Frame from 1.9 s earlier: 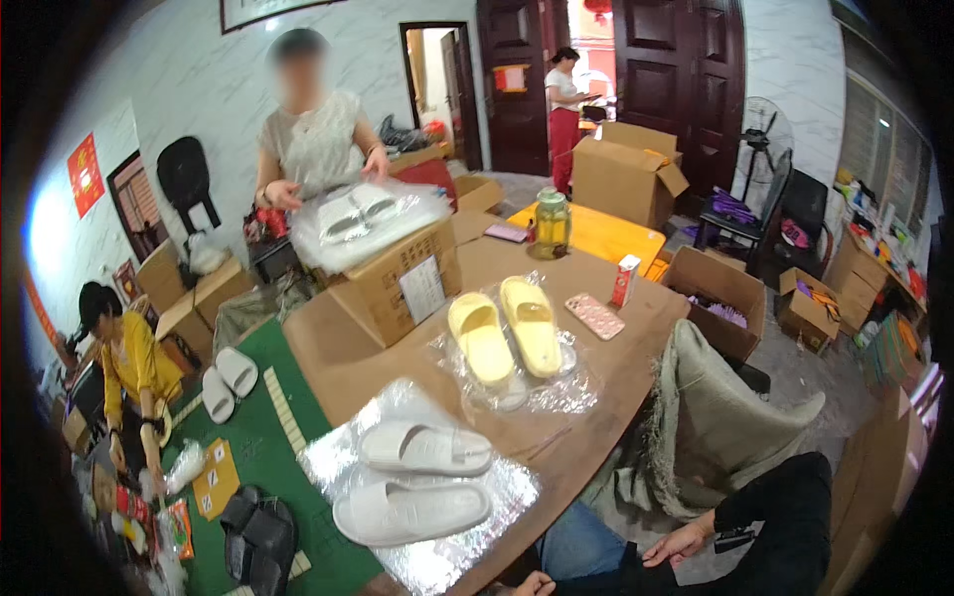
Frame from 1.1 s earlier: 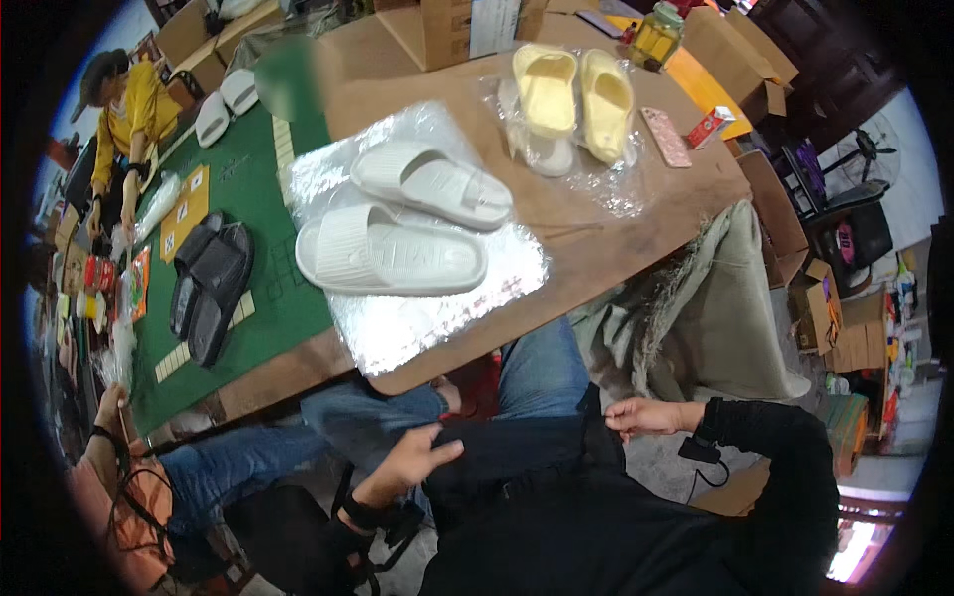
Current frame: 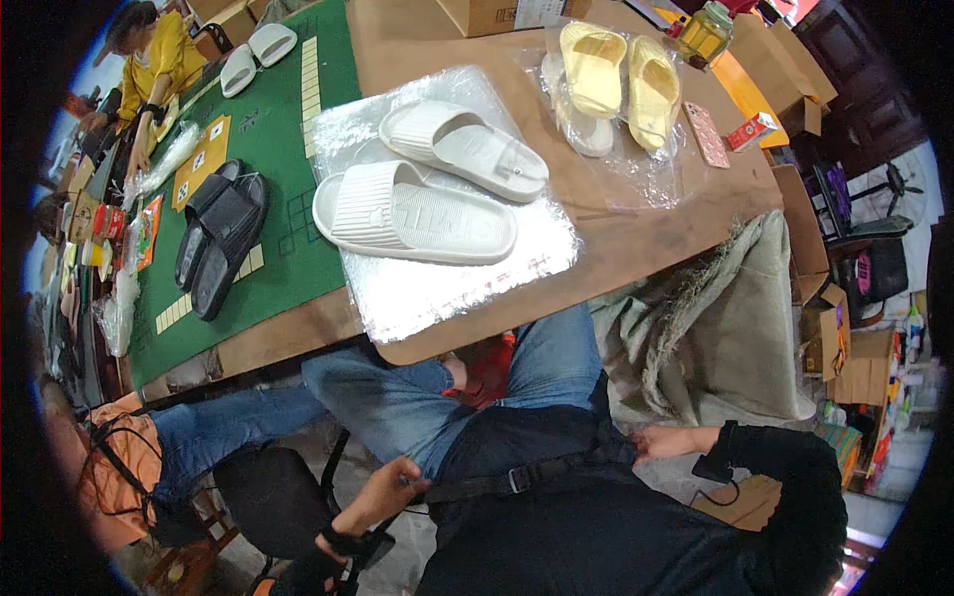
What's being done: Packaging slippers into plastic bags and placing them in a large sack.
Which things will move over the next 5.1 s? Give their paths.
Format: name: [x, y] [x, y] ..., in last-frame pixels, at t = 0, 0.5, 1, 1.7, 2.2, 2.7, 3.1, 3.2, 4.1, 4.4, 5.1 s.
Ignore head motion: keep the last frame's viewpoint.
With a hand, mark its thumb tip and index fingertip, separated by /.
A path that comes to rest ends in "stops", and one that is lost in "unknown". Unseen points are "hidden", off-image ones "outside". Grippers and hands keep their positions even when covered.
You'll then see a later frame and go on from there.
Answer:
pair of light grey slippers: [432, 183] [432, 183] [432, 183] [432, 183] [432, 183] [432, 183] [428, 179] [437, 176] [504, 343] [492, 373] [497, 378]
left hand: [429, 479]/[417, 479] [458, 560]/[450, 548] [455, 551]/[446, 524] [458, 551]/[452, 549] [459, 573]/[457, 563] [465, 476]/[472, 448] [505, 426]/[517, 406] [512, 420]/[510, 404] [438, 318]/[436, 293] [458, 349]/[441, 291] [433, 286]/[428, 269]
right hand: [635, 461]/[628, 454] [639, 465]/[624, 454] [650, 454]/[640, 448] [639, 458]/[641, 452] [596, 449]/[614, 450] [508, 329]/[508, 313] [430, 214]/[419, 210] [431, 199]/[421, 194] [576, 374]/[542, 346] [581, 402]/[545, 382] [565, 410]/[528, 389]

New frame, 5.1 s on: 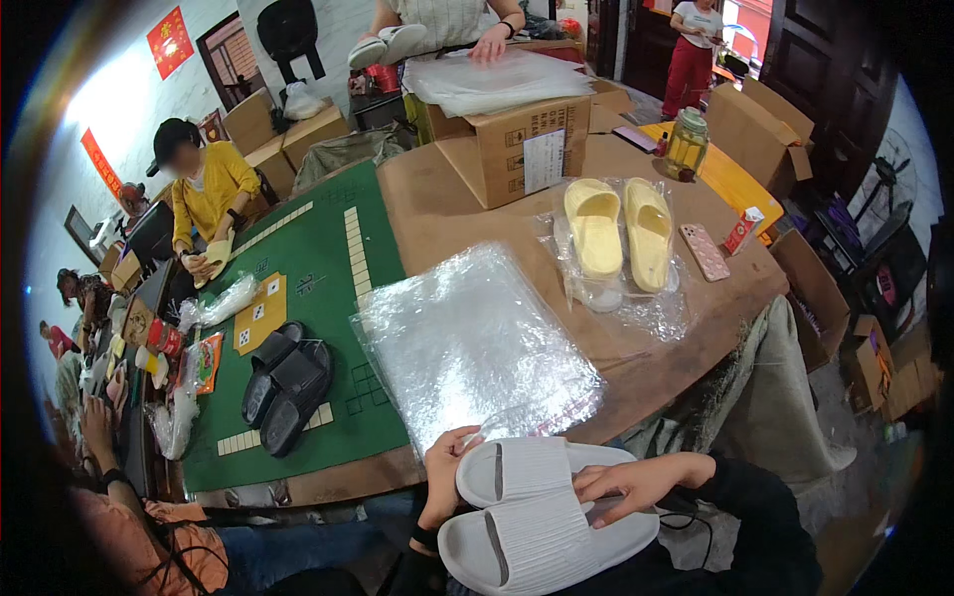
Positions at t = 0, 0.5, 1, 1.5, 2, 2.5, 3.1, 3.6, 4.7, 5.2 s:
pair of light grey slippers: [540, 511] [553, 447] [560, 424] [534, 412] [513, 373] [512, 378] [496, 358] [500, 362] [500, 350] [362, 400]
clear plastic bag: [474, 350] [453, 354] [436, 360] [493, 376] [488, 365] [496, 361] [486, 344] [489, 352] [486, 347] [358, 408]
left hand: [484, 442]/[479, 428] [461, 439]/[459, 417] [468, 443]/[464, 425] [528, 455]/[533, 429] [541, 468]/[552, 445] [508, 467]/[496, 434] [486, 463]/[472, 432] [489, 466]/[475, 434] [500, 470]/[488, 439] unknown
right hand: [598, 528]/[567, 516] [593, 473]/[574, 457] [587, 455]/[574, 439] [544, 460]/[541, 434] [523, 416]/[516, 373] [576, 454]/[558, 417] [553, 422]/[554, 399] [514, 461]/[518, 457] [527, 452]/[525, 428] [555, 459]/[551, 432]

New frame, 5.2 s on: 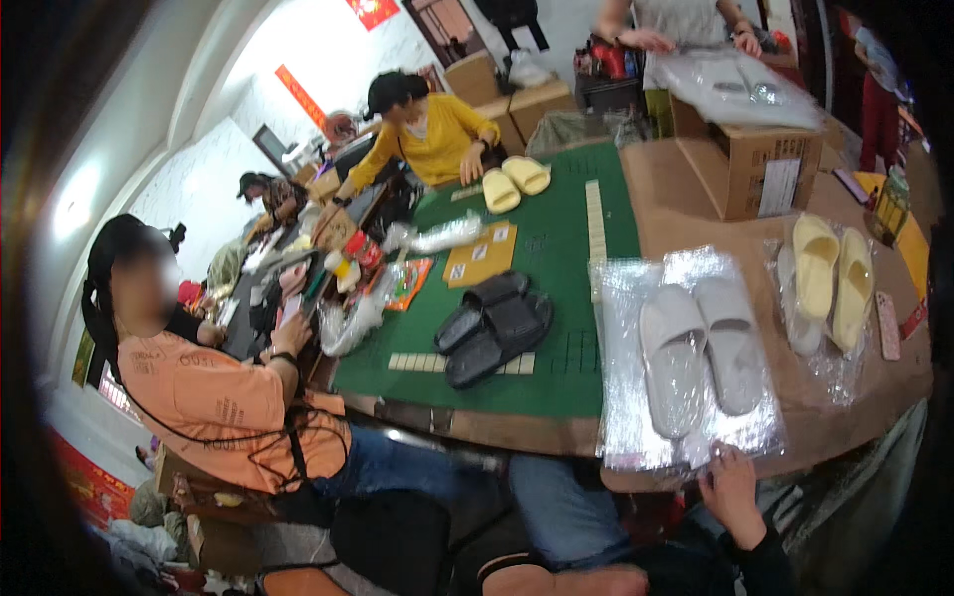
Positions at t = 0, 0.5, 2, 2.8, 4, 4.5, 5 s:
pair of light grey slippers: [701, 352] [701, 352] [701, 352] [701, 352] [735, 354] [705, 358] [705, 349]
clear plastic bag: [693, 358] [693, 358] [693, 358] [693, 358] [755, 357] [718, 361] [713, 355]
right hand: [701, 481]/[711, 454] [706, 480]/[713, 456] [703, 483]/[712, 468] [700, 483]/[709, 471] [671, 481]/[685, 419] [702, 446]/[705, 411] [677, 471]/[693, 421]

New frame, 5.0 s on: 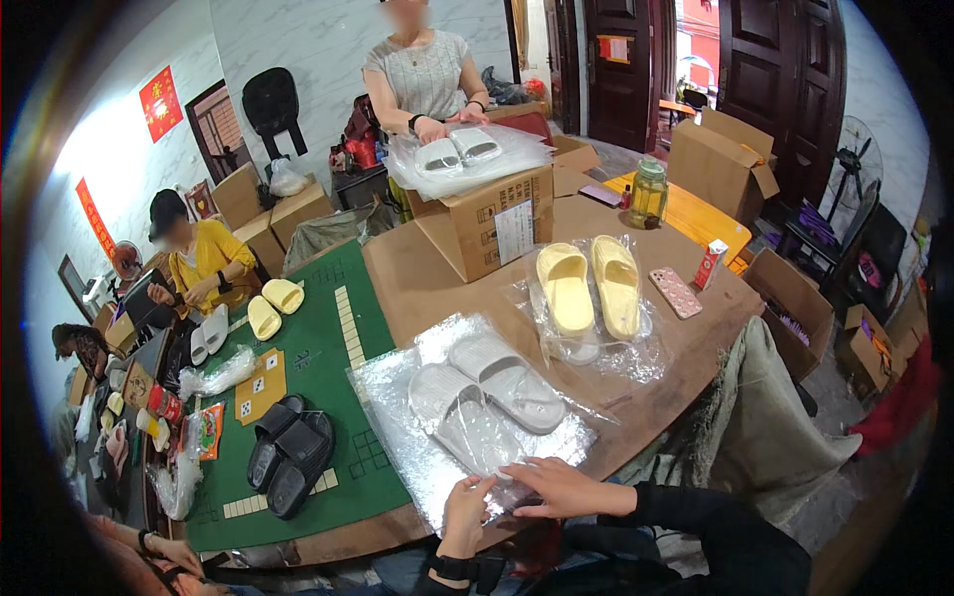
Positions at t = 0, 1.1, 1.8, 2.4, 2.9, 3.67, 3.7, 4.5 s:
pair of light grey slippers: [483, 401] [499, 409] [590, 236] [581, 236] stops
clear plastic bag: [477, 408] [486, 413] [590, 241] stops
left hand: [493, 480]/[481, 477] [488, 503]/[504, 496] [537, 509]/[531, 490] [410, 493]/[421, 489] [332, 485]/[302, 469] [298, 467]/[287, 451] [298, 468]/[287, 452] [300, 460]/[297, 457]
right hand: [518, 509]/[504, 465] [553, 422]/[534, 408] [593, 323]/[585, 295] [509, 466]/[486, 430] [507, 495]/[482, 470] [505, 509]/[487, 485] [506, 508]/[489, 485] [521, 503]/[505, 491]

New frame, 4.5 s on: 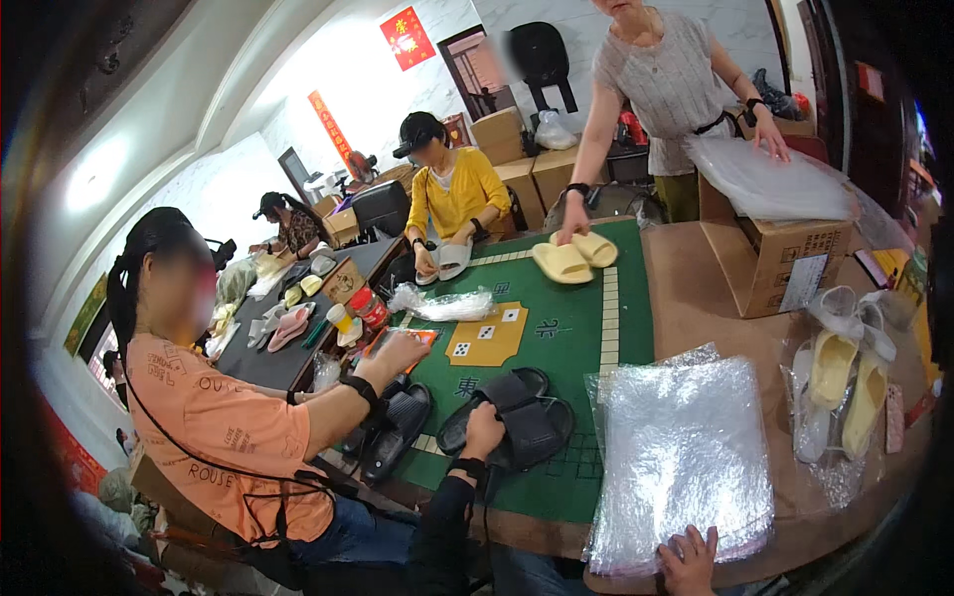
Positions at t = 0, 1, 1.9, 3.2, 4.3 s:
pair of black slippers: [510, 420] [707, 506] [689, 492] [690, 480] [702, 517]
left hand: [498, 419]/[497, 415] [694, 496]/[690, 500] [635, 555]/[633, 542] [643, 580]/[644, 553] [646, 570]/[646, 551]
right hand: [668, 563]/[666, 546] [645, 586]/[663, 560] [652, 591]/[660, 575] [674, 509]/[695, 475] [686, 543]/[707, 512]

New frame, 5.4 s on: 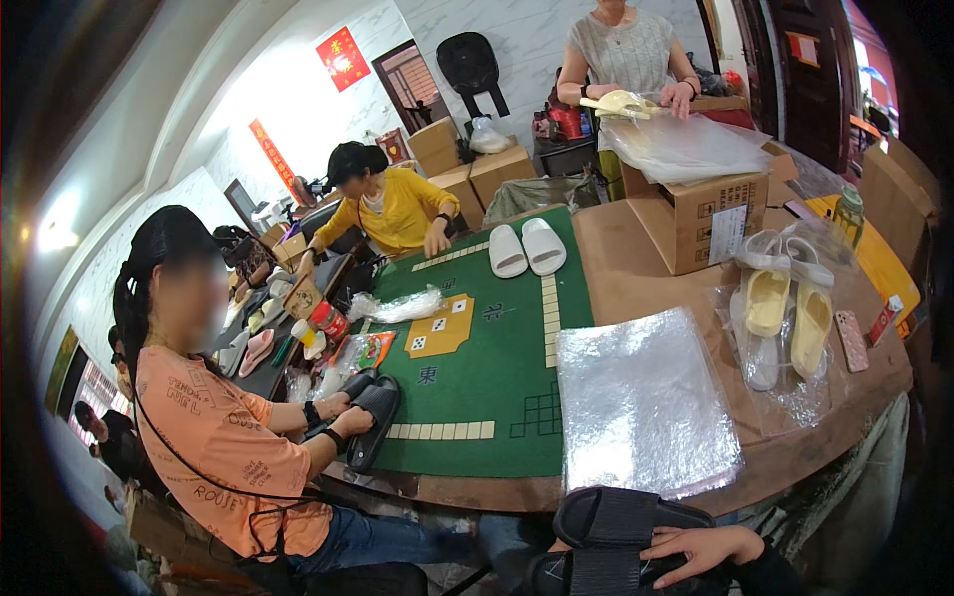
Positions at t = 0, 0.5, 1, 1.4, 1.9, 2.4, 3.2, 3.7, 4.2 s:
left hand: [606, 522]/[611, 499] [620, 512]/[625, 490] [613, 499]/[621, 491] [613, 497]/[619, 492] [610, 509]/[617, 497] [613, 511]/[618, 496] [606, 490]/[605, 480] [574, 472]/[574, 466] [585, 475]/[588, 466]

